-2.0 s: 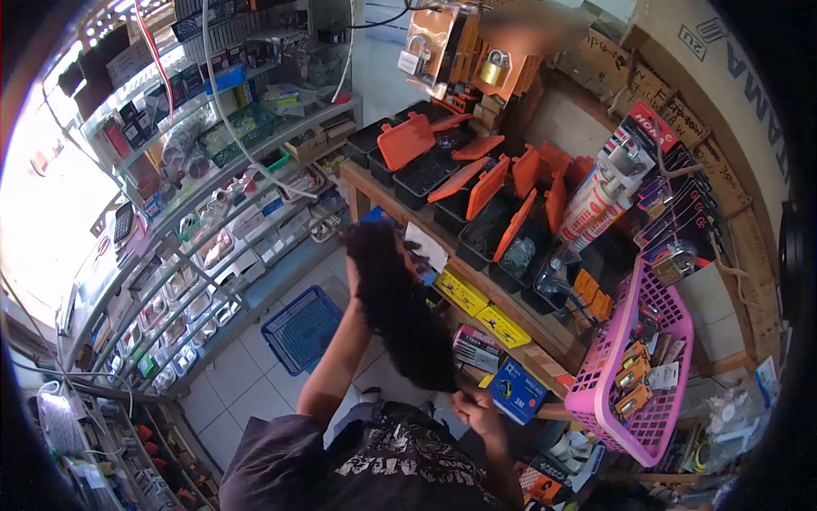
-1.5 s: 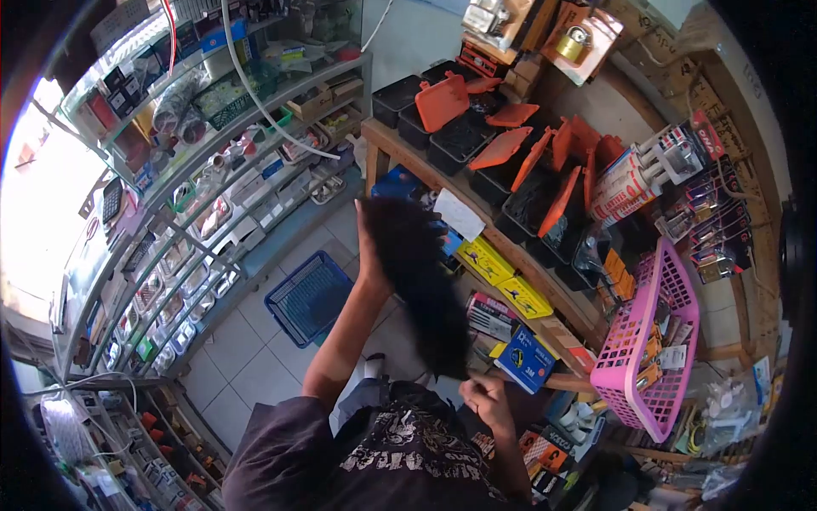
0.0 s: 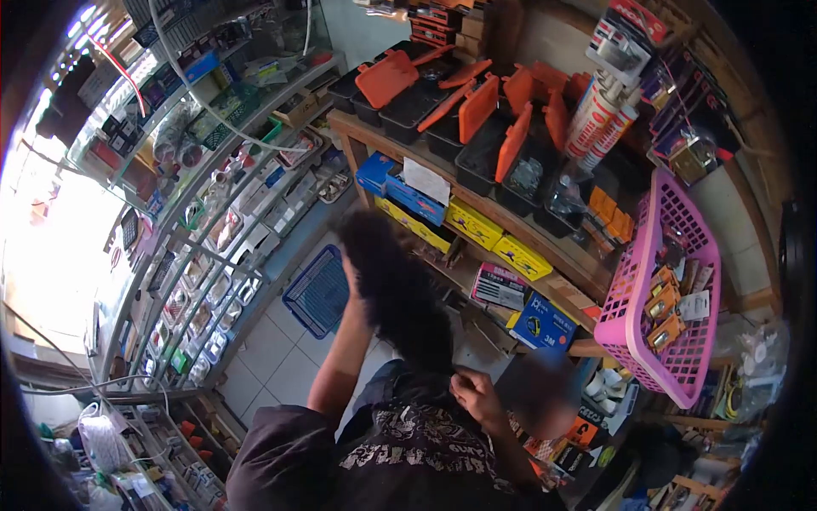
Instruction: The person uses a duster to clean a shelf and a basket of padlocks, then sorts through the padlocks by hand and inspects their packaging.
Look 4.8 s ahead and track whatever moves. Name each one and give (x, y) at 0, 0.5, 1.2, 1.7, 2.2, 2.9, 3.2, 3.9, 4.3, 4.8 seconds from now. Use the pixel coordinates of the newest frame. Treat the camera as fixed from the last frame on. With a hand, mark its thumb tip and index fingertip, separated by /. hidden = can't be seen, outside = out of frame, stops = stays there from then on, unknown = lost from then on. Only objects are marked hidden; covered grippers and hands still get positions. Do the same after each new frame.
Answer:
black feather duster: (401, 296) (457, 324) (408, 312) (421, 308) (466, 292) (708, 323) (696, 328) (691, 311) stops
orange brass padlock pack: hidden (395, 288) (405, 261) (428, 255) (437, 268) (459, 277) (454, 283) (427, 272) (401, 82) outside
left hand: (343, 235)/(384, 228) (369, 271)/(398, 267) (352, 251)/(398, 244) (366, 235)/(419, 227) (399, 237)/(444, 233) (416, 244)/(457, 242) (418, 248)/(457, 250) (423, 246)/(434, 233) (378, 106)/(398, 120) outside
right hand: (455, 377)/(452, 383) (508, 402)/(509, 413) (469, 378)/(466, 380) (482, 380)/(482, 385) (484, 382)/(485, 390) (686, 419)/(699, 408) (690, 394)/(712, 378) (422, 286)/(427, 261) (432, 111)/(421, 113) outside

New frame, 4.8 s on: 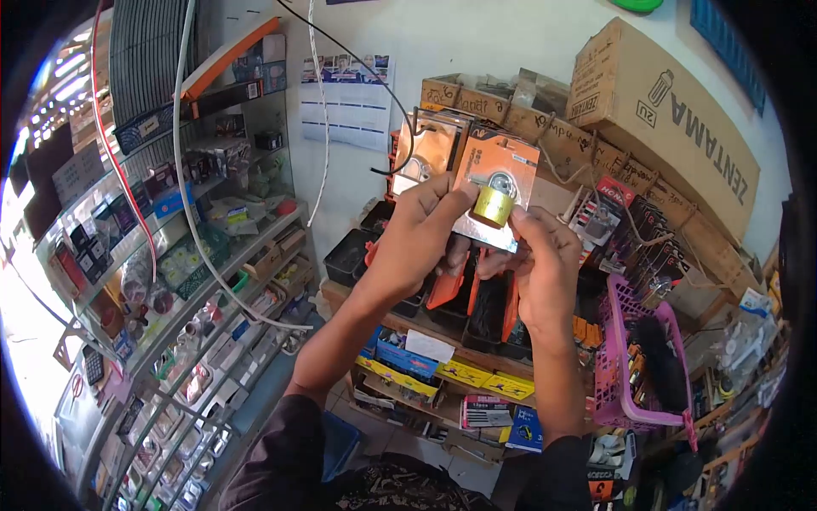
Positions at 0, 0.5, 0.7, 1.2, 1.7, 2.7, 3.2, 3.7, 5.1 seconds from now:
black feather duster: (660, 364) (660, 364) (660, 364) (671, 364) (670, 372) (684, 369) (534, 442) (425, 430) (364, 416)
orange brass padlock pack: hidden hidden hidden hidden hidden (657, 344) (504, 384) (401, 447) (346, 439)
left hand: (469, 184)/(480, 202) (465, 206)/(463, 212) (478, 259)/(446, 218) (621, 364)/(624, 352) (634, 354)/(634, 342) (658, 322)/(652, 323) (485, 374)/(514, 369) (362, 408)/(413, 399) (305, 408)/(342, 397)
right hand: (524, 209)/(503, 218) (501, 206)/(489, 214) (537, 291)/(552, 257) (684, 390)/(696, 376) (695, 403)/(699, 398) (688, 431)/(689, 431) (610, 463)/(609, 461) (499, 459)/(500, 457) (421, 466)/(430, 476)

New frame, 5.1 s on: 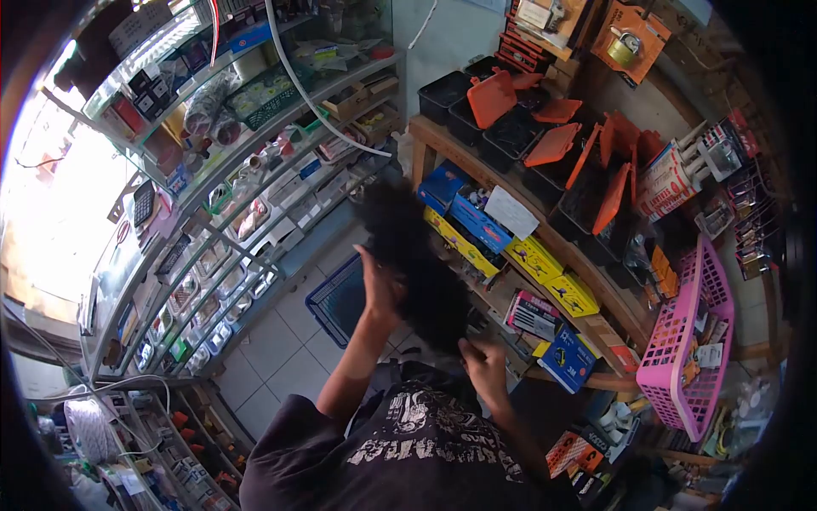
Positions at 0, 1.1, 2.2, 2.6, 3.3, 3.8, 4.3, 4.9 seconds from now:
black feather duster: (419, 271) (402, 316) (424, 291) (415, 293) (515, 280) (707, 342) (699, 344) (699, 344)
orange brass padlock pack: (393, 286) (425, 285) hidden hidden (397, 272) (422, 270) (437, 287) (658, 58)
left hand: (358, 239)/(404, 236) (374, 248)/(429, 261) (342, 246)/(393, 230) (337, 246)/(392, 230) (344, 247)/(391, 233) (384, 235)/(421, 234) (426, 249)/(440, 239) (617, 38)/(599, 15)
right hand: (461, 345)/(465, 361) (485, 358)/(487, 357) (475, 356)/(477, 364) (473, 354)/(478, 363) (577, 384)/(573, 394) (707, 394)/(709, 395) (528, 331)/(538, 302) (681, 90)/(647, 93)

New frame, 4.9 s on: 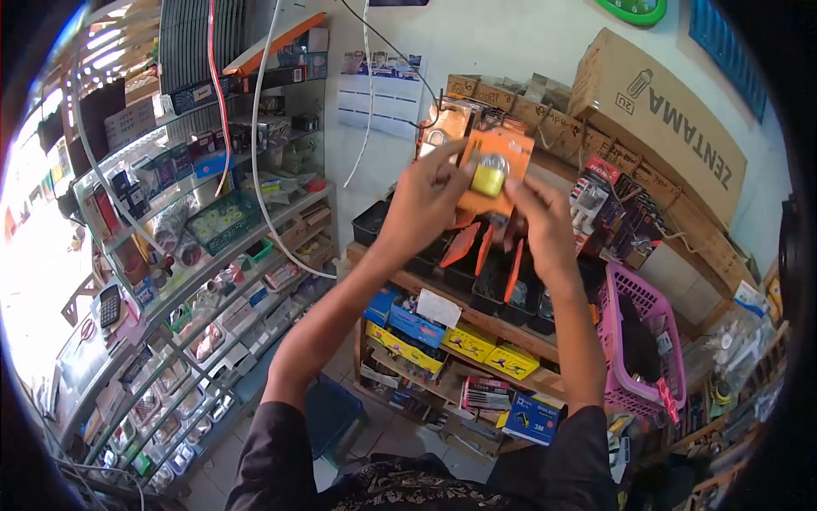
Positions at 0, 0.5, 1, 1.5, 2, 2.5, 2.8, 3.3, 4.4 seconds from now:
black feather duster: (638, 340) (638, 340) (638, 340) (638, 340) (671, 346) (678, 384) stops
orange brass padlock pack: (492, 172) (494, 144) (498, 152) (511, 152) hidden hidden hidden hidden hidden
small orange padlock pack: hidden hidden hidden hidden (615, 346) (615, 346) (619, 354) (627, 365) (607, 389)
small orange padlock pack: hidden hidden hidden hidden (630, 356) (630, 356) (630, 356) (630, 356) (648, 348)
small orange padlock pack: hidden hidden hidden hidden (637, 376) (637, 376) (637, 376) (637, 376) (657, 355)
left hand: (469, 170)/(463, 153) (477, 138)/(471, 129) (478, 163)/(469, 151) (519, 244)/(513, 239) (643, 310)/(636, 304) (606, 345)/(613, 348) (613, 352)/(614, 347) (623, 358)/(621, 357) (650, 349)/(652, 343)
right hand: (511, 183)/(494, 193) (510, 150)/(497, 159) (512, 163)/(516, 184) (638, 356)/(641, 348) (691, 398)/(696, 389) (686, 448)/(689, 443) (684, 454)/(686, 449) (682, 452)/(685, 447) (678, 445)/(679, 442)

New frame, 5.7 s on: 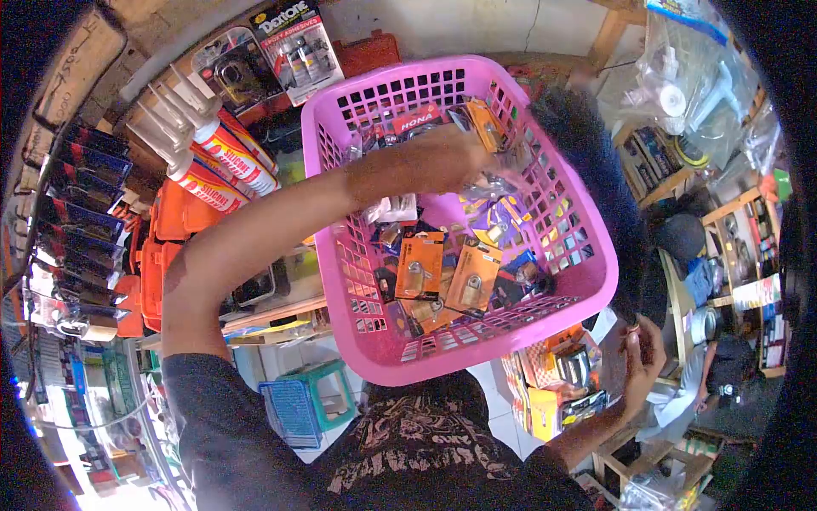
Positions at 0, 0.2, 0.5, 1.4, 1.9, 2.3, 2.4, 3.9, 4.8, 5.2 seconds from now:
red HONA silver padlock pack: (492, 183) (482, 202) (459, 223) (449, 227) (449, 227) (449, 227) (449, 227) (449, 227) hidden hidden
orange brass padlock pack: hidden hidden hidden (464, 159) (487, 252) (484, 258) stops
orange brass padlock pack: hidden hidden hidden (476, 115) (525, 221) (518, 254) stops
orange brass padlock pack: hidden hidden hidden hidden (487, 121) (487, 121) (487, 121) (473, 119) (450, 205) (446, 205)
left hand: (476, 184)/(482, 170) (468, 196)/(457, 182) (456, 213)/(438, 201) (465, 139)/(451, 142) (495, 227)/(493, 215) (512, 219)/(482, 209) (507, 191)/(488, 184) (475, 97)/(480, 93) (457, 177)/(461, 169) (432, 179)/(443, 163)
right hand: (634, 332)/(635, 320) (632, 330)/(634, 319) (630, 330)/(633, 315) (627, 333)/(629, 319) (628, 326)/(631, 312) (625, 322)/(627, 309) (624, 321)/(626, 308) (625, 317)/(628, 304) stops

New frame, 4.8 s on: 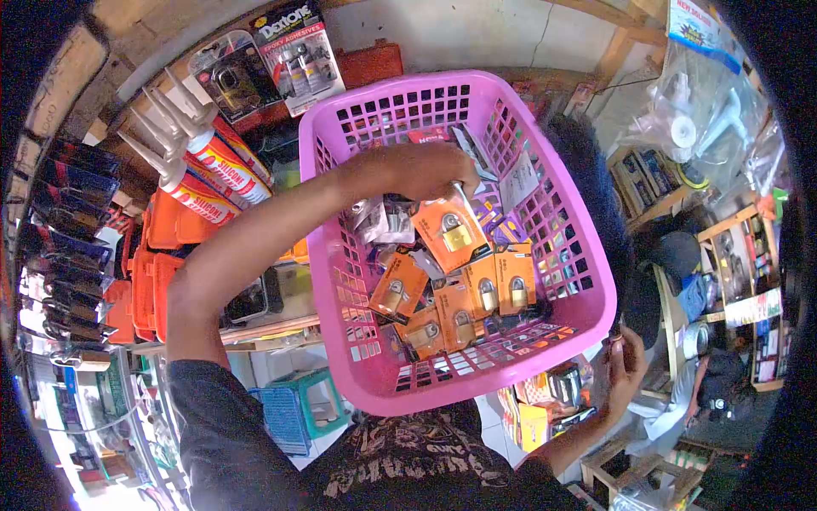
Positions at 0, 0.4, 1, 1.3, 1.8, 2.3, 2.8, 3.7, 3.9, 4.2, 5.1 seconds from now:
black feather duster: (603, 215) (602, 214) (600, 218) (600, 215) (634, 229) (439, 351) (266, 450) (198, 410) (213, 408) (204, 413) (218, 426)
orange brass padlock pack: (449, 230) (446, 230) (414, 230) (394, 216) (252, 380) (293, 423) (183, 409) (174, 453) (173, 462) (179, 460) hidden
left hand: (458, 201)/(462, 192) (432, 201)/(444, 185) (403, 183)/(412, 180) (380, 181)/(389, 173) (213, 303)/(200, 302) (266, 394)/(280, 391) (155, 405)/(165, 376) (165, 445)/(170, 410) (151, 451)/(151, 416) (156, 450)/(154, 417) (169, 444)/(166, 419)
right hand: (618, 342)/(621, 328) (616, 340)/(618, 327) (616, 343)/(617, 332) (617, 347)/(619, 336) (617, 379)/(622, 361) (552, 439)/(562, 424) (364, 470)/(356, 456) (275, 434)/(277, 434) (284, 424)/(286, 424) (272, 429)/(286, 436) (280, 430)/(281, 431)

